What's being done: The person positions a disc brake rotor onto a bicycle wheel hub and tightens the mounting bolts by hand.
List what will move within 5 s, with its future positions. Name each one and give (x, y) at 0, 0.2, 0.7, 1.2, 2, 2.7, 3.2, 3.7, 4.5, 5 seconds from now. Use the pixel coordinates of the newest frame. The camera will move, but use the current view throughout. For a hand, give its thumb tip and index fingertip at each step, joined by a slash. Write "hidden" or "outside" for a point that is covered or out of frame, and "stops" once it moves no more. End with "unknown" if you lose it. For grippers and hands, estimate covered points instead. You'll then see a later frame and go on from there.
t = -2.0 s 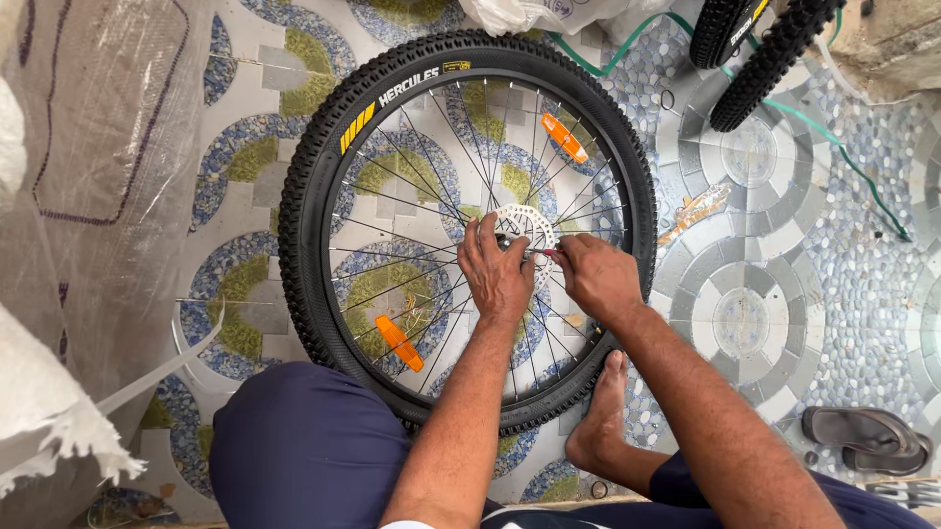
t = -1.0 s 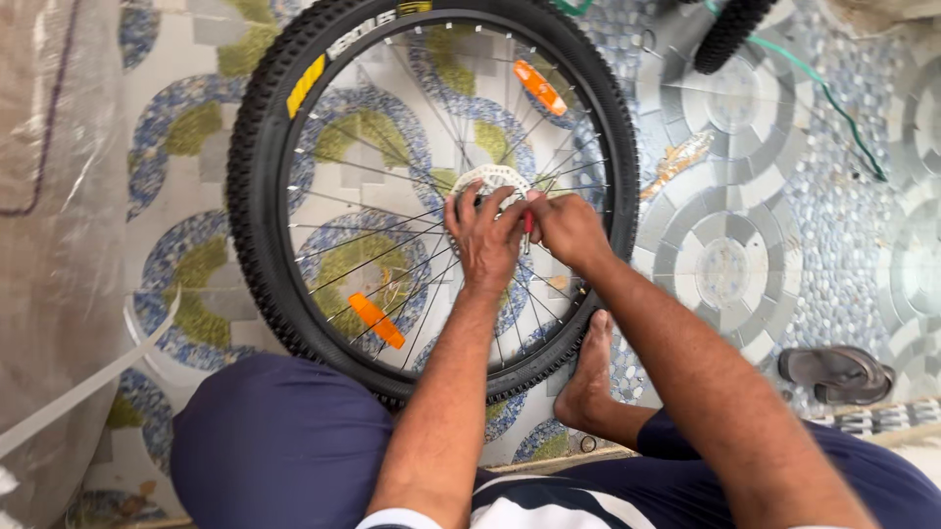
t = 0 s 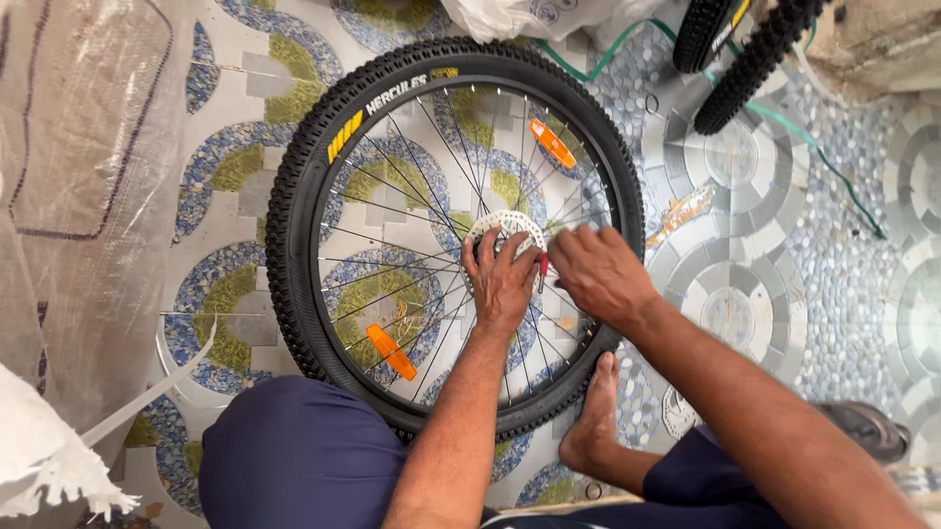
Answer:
red three-way hex wrench: (544, 263) (536, 269) (541, 263) (541, 263) (542, 271) (542, 279) (538, 270) (528, 267) (518, 270) (521, 281)
left hand: (536, 269)/(538, 253) (532, 269)/(538, 248) (530, 271)/(535, 252) (528, 267)/(531, 250) (529, 266)/(533, 247) (532, 272)/(535, 253) (526, 274)/(528, 241) (514, 275)/(466, 226) (510, 276)/(490, 248) (515, 275)/(511, 265)
right hand: (555, 282)/(565, 254) (542, 246)/(548, 286) (549, 265)/(561, 254) (542, 261)/(560, 262) (531, 259)/(554, 266) (555, 264)/(538, 246) (537, 271)/(554, 269) (546, 276)/(537, 265) (538, 285)/(520, 270) (533, 304)/(529, 269)

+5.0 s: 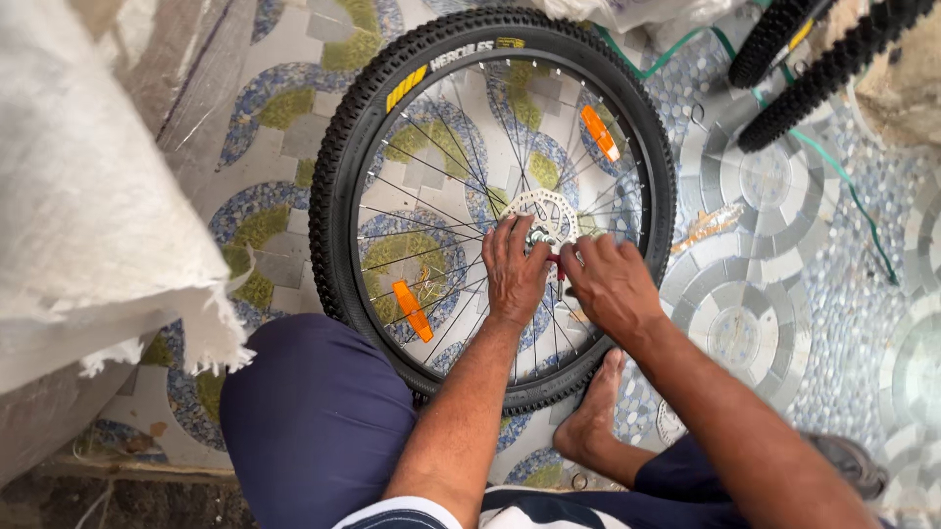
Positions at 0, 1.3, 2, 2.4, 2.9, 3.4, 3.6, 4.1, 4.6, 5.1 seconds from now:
red three-way hex wrench: (559, 263) (563, 259) (564, 248) (554, 259) (562, 247) (551, 249) (550, 250) (547, 244) (539, 241) (547, 246)
left hand: (547, 262)/(545, 251) (553, 266)/(552, 249) (547, 273)/(547, 272) (554, 283)/(563, 284) (576, 320)/(573, 325) (573, 321)/(573, 323) (569, 320)/(561, 323) (536, 252)/(491, 211) (535, 247)/(494, 209) (458, 82)/(442, 41)
right hand: (567, 288)/(570, 252) (553, 254)/(577, 266) (552, 258)/(577, 273) (549, 233)/(561, 271) (559, 244)/(576, 278) (543, 248)/(567, 265) (538, 250)/(560, 248) (545, 247)/(555, 239) (547, 248)/(539, 235) (538, 245)/(549, 202)

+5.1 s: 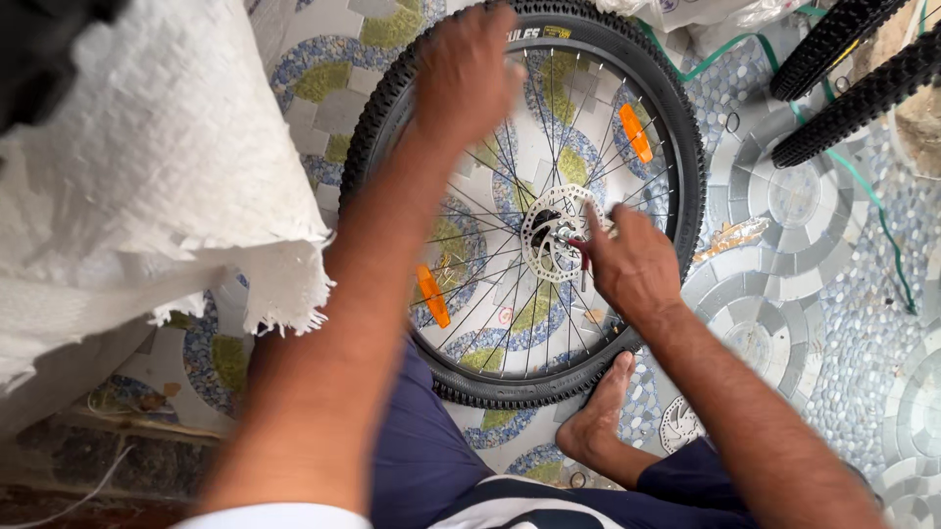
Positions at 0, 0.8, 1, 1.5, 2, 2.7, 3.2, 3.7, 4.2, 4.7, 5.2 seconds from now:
red three-way hex wrench: (584, 250) (576, 249) (584, 239) (585, 242) (586, 248) (575, 245) (576, 251) (577, 252) (578, 245) (579, 231) (585, 225)
left hand: (512, 72)/(502, 27) (403, 140)/(359, 73) (404, 137)/(361, 71) (407, 136)/(364, 66) (407, 137)/(367, 69) (407, 137)/(365, 73) (406, 140)/(362, 71) (406, 140)/(363, 70) (406, 138)/(362, 68) (406, 139)/(363, 72) (411, 125)/(369, 57)
right hand: (575, 248)/(590, 206) (593, 249)/(597, 231) (578, 227)/(584, 272) (590, 238)/(613, 268) (594, 246)/(607, 236) (587, 233)/(595, 274) (582, 258)/(600, 254) (579, 271)/(604, 261) (563, 240)/(598, 264) (561, 246)/(569, 217) (591, 205)/(581, 212)

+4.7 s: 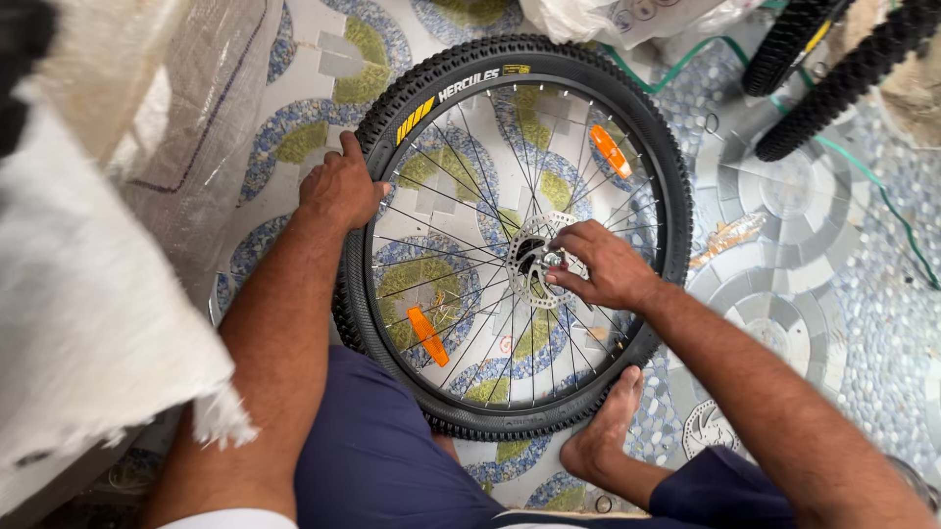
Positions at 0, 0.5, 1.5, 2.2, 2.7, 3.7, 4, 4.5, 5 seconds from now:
red three-way hex wrench: (563, 260) (572, 250) (550, 261) (554, 266) (572, 240) (556, 262) (556, 242) (580, 256) (567, 251)
right hand: (546, 277)/(553, 247) (575, 231)/(567, 237) (536, 262)/(561, 270) (541, 265)/(565, 269) (562, 245)/(568, 243) (544, 262)/(574, 261) (548, 232)/(567, 245) (575, 253)/(575, 247) (582, 255)/(572, 251)

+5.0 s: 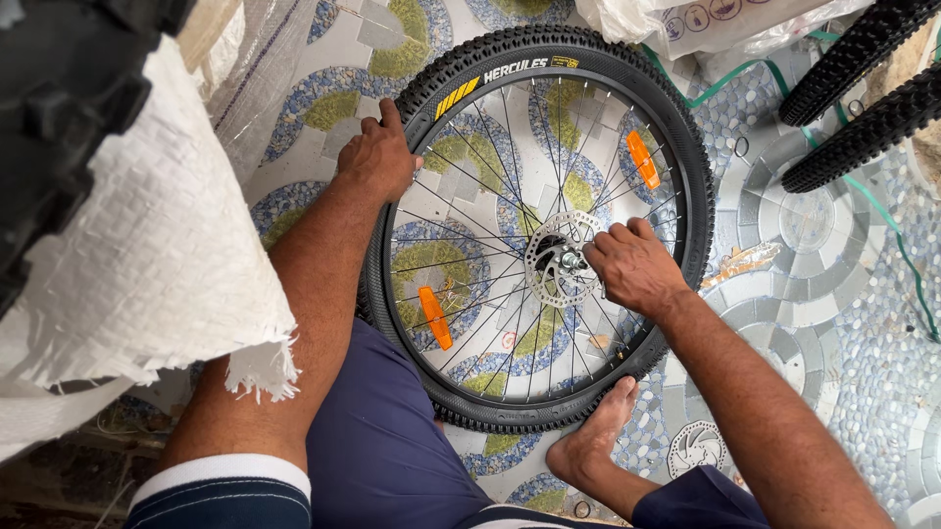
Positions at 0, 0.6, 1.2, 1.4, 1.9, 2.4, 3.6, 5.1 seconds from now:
red three-way hex wrench: (594, 256) (589, 253) (598, 257) (605, 261) (622, 269) (610, 271) (600, 269) (582, 278)
right hand: (609, 262)/(599, 256) (594, 258)/(607, 255) (607, 271)/(605, 270) (604, 269)/(607, 272) (623, 287)/(626, 281) (614, 288)/(620, 287) (598, 273)/(606, 276) (589, 295)/(593, 294)

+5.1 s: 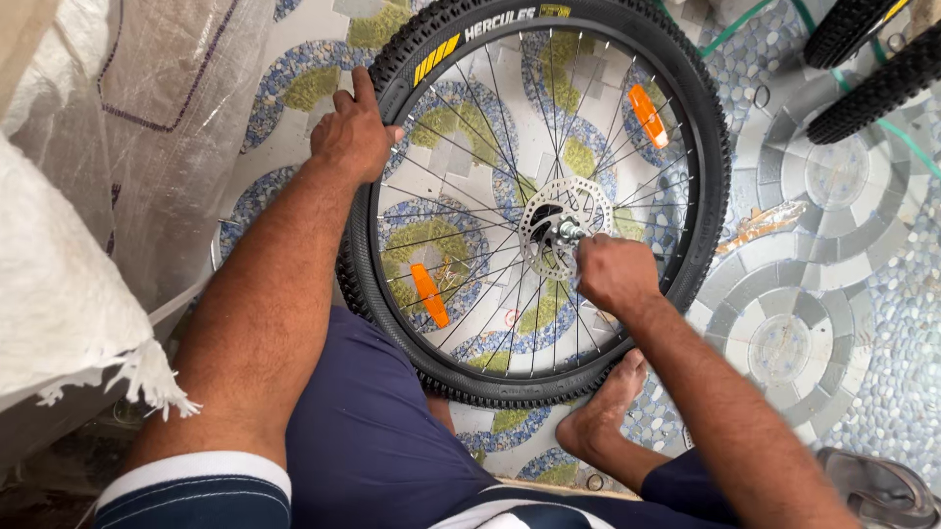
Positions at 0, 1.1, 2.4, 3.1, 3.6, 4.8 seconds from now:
red three-way hex wrench: (584, 250) (571, 248) (574, 255) (569, 254) (594, 225) (558, 240)
right hand: (591, 267)/(595, 265) (578, 268)/(575, 260) (551, 274)/(577, 258) (561, 262)/(575, 255) (597, 227)/(605, 225) (541, 256)/(565, 246)

